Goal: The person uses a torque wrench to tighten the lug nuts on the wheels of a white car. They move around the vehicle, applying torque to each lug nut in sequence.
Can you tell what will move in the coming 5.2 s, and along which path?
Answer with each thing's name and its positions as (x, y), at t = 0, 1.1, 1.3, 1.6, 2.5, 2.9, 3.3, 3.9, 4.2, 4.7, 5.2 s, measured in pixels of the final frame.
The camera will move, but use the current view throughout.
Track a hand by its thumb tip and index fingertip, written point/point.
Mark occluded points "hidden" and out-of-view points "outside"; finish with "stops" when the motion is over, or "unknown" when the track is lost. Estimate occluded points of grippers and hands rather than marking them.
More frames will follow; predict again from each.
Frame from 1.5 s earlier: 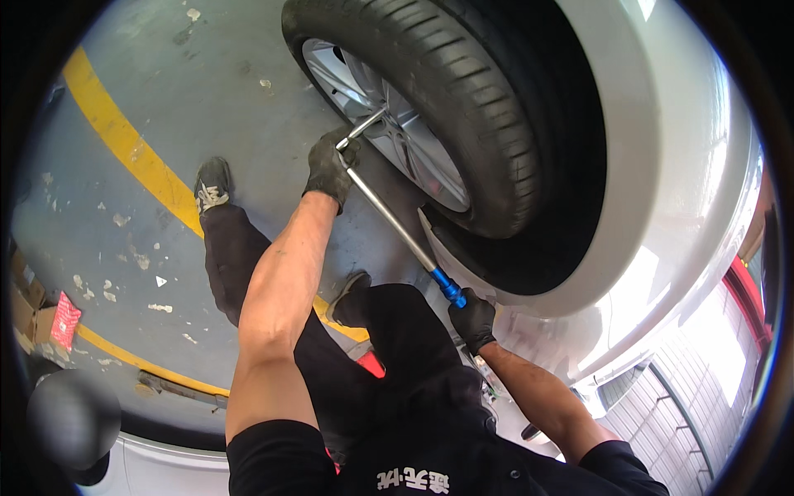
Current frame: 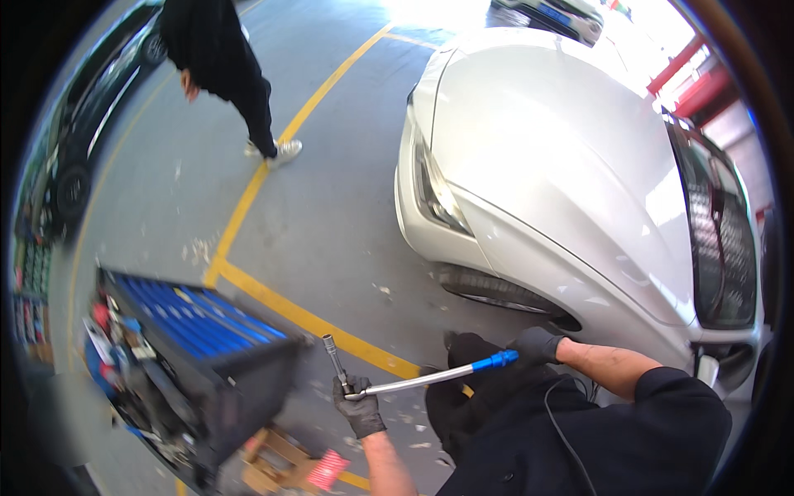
torque wrench with blue handle: (444, 374) (284, 23) (318, 14) outside outside outside (479, 13) (492, 39) (490, 44) stops
left hand: (336, 378)/(346, 379) (258, 19)/(263, 18) (300, 8)/(304, 8) outside outside (473, 7)/(473, 9) (498, 44)/(497, 46) (500, 76)/(499, 78) (499, 79)/(498, 79) stops
right hand: (523, 362)/(519, 352) (312, 19)/(322, 21) (335, 11)/(346, 14) outside outside outside outside (495, 13)/(489, 19) (489, 16)/(484, 23) stops

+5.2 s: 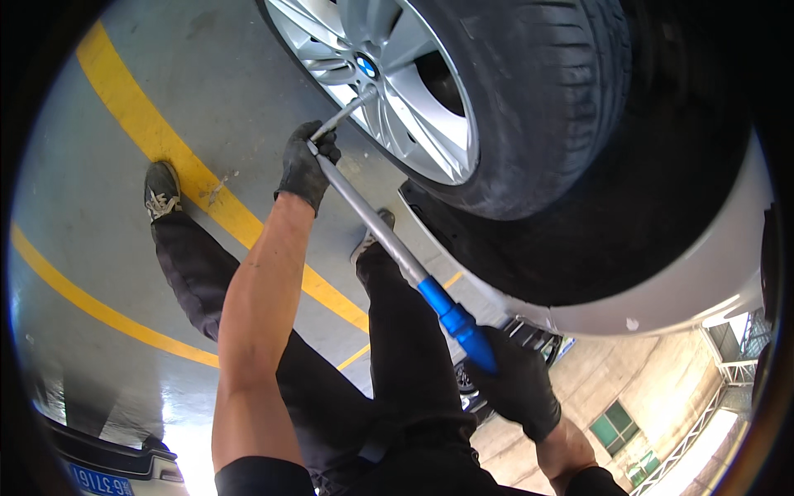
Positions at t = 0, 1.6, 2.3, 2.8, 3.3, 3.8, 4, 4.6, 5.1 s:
torque wrench with blue handle: (402, 255) (417, 232) (401, 228) (409, 229) (418, 233) (379, 196) (393, 223) (374, 199) (379, 225)
left hand: (316, 124)/(325, 127) (348, 116)/(353, 120) (328, 108)/(337, 109) (328, 106)/(338, 108) (319, 88)/(331, 90) (326, 78)/(328, 85) (309, 82)/(316, 85) (308, 74)/(315, 82) (285, 101)/(293, 98)
right hand: (466, 355)/(476, 330) (476, 317)/(479, 310) (446, 294)/(451, 289) (459, 302)/(466, 292) (486, 337)/(491, 327) (410, 262)/(422, 256) (453, 324)/(468, 314) (418, 261)/(422, 262) (448, 309)/(458, 297)

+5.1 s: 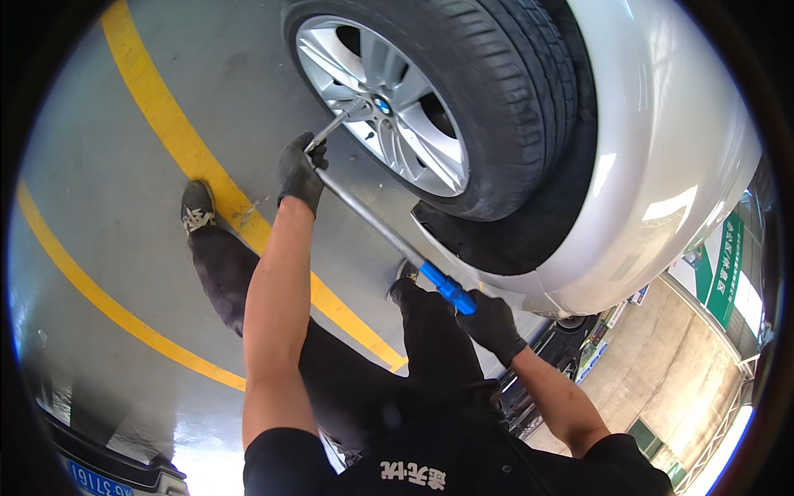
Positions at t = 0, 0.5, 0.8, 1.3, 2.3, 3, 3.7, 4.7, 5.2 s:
torque wrench with blue handle: (392, 238) (373, 207) (366, 200) (385, 212) (382, 235) (374, 209) (378, 218) (368, 294) (342, 268)
left hand: (307, 136)/(313, 133) (315, 116)/(321, 120) (314, 109)/(317, 112) (324, 113)/(331, 113) (302, 138)/(310, 135) (320, 123)/(324, 123) (317, 127)/(321, 130) (378, 134)/(377, 135) (115, 309)/(123, 288)
right hand: (459, 312)/(467, 300) (422, 279)/(430, 273) (400, 253)/(410, 251) (437, 282)/(447, 282) (442, 307)/(452, 296) (415, 274)/(425, 271) (423, 274)/(429, 273) (423, 315)/(425, 297) (416, 325)/(430, 307)

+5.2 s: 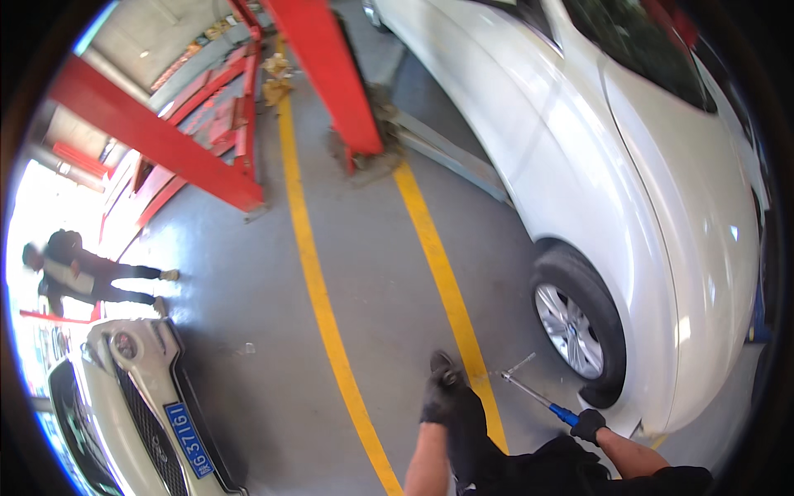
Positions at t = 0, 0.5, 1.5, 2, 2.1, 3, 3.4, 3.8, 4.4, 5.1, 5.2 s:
torque wrench with blue handle: (543, 401) (471, 249) (330, 116) (291, 86) (301, 69) (367, 37) stops
small silver wheel lock key: hidden hidden (235, 70) (263, 54) (269, 51) (367, 19) (377, 18) stops
left hand: (447, 369)/(456, 365) (255, 258)/(267, 252) (232, 71)/(235, 73) (235, 77)/(238, 79) (262, 50)/(265, 51) (365, 19)/(367, 20) (376, 17)/(378, 19) stops
right hand: (570, 432)/(578, 428) (503, 279)/(511, 278) (336, 119)/(340, 121) (301, 82)/(301, 83) (304, 68)/(304, 69) (360, 29)/(364, 30) (359, 24)/(363, 25) stops

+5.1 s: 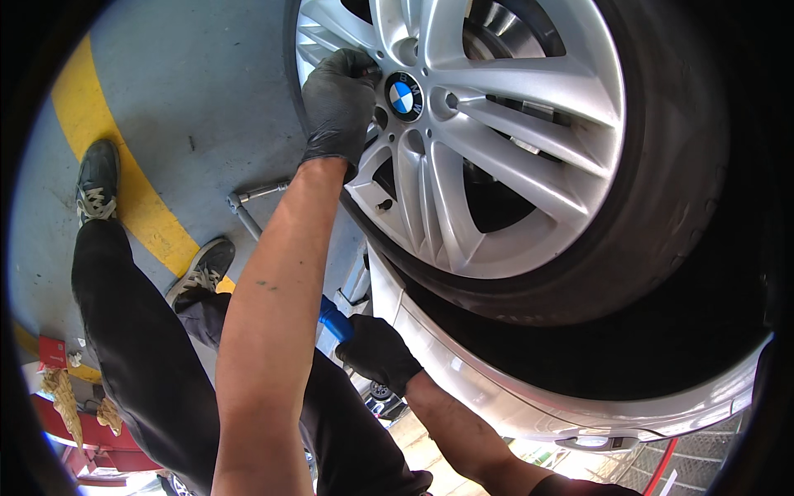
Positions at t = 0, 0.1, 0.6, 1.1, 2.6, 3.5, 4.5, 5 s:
torque wrench with blue handle: (263, 243) (261, 240) (257, 241) (307, 301) (352, 332) (328, 283) (331, 284) (364, 298)
left hand: (381, 69)/(374, 65) (377, 68)/(372, 67) (368, 69)/(362, 61) (363, 67)/(355, 71) (234, 108)/(253, 113) (267, 91)/(277, 94) (257, 90)/(267, 94) (290, 125)/(299, 128)
right hand: (341, 348)/(349, 338) (341, 348)/(349, 338) (340, 348)/(347, 340) (338, 350)/(344, 340) (443, 459)/(453, 423) (368, 366)/(375, 359) (376, 377)/(389, 368) (411, 383)/(415, 371)

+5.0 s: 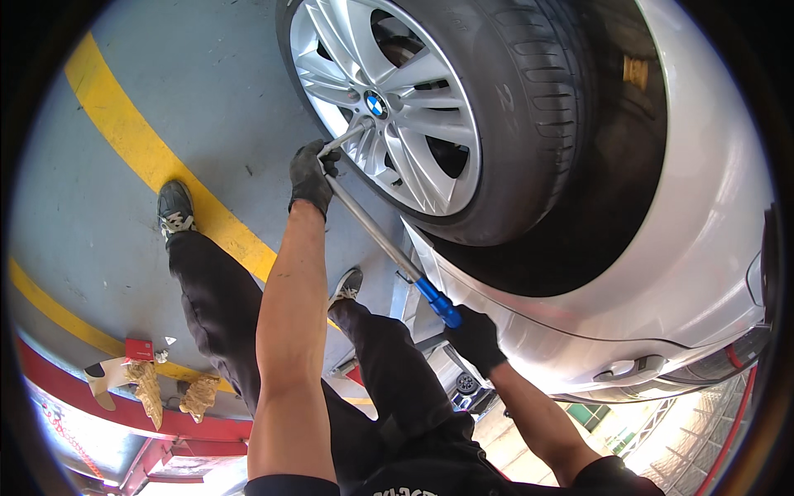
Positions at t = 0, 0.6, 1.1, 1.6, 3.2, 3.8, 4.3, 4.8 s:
torque wrench with blue handle: (395, 253) (391, 253) (365, 241) (375, 251) (417, 282) (404, 248) (391, 247) (395, 249)
left hand: (318, 142)/(325, 143) (320, 139)/(328, 144) (316, 137)/(322, 140) (310, 137)/(316, 138) (326, 146)/(336, 148) (342, 114)/(348, 120) (325, 122)/(332, 128) (336, 113)/(341, 120)
right hand: (448, 327)/(452, 317) (445, 334)/(452, 327) (399, 296)/(403, 295) (415, 310)/(421, 305) (489, 361)/(493, 347) (447, 327)/(453, 319) (430, 312)/(436, 309) (424, 298)/(431, 296)

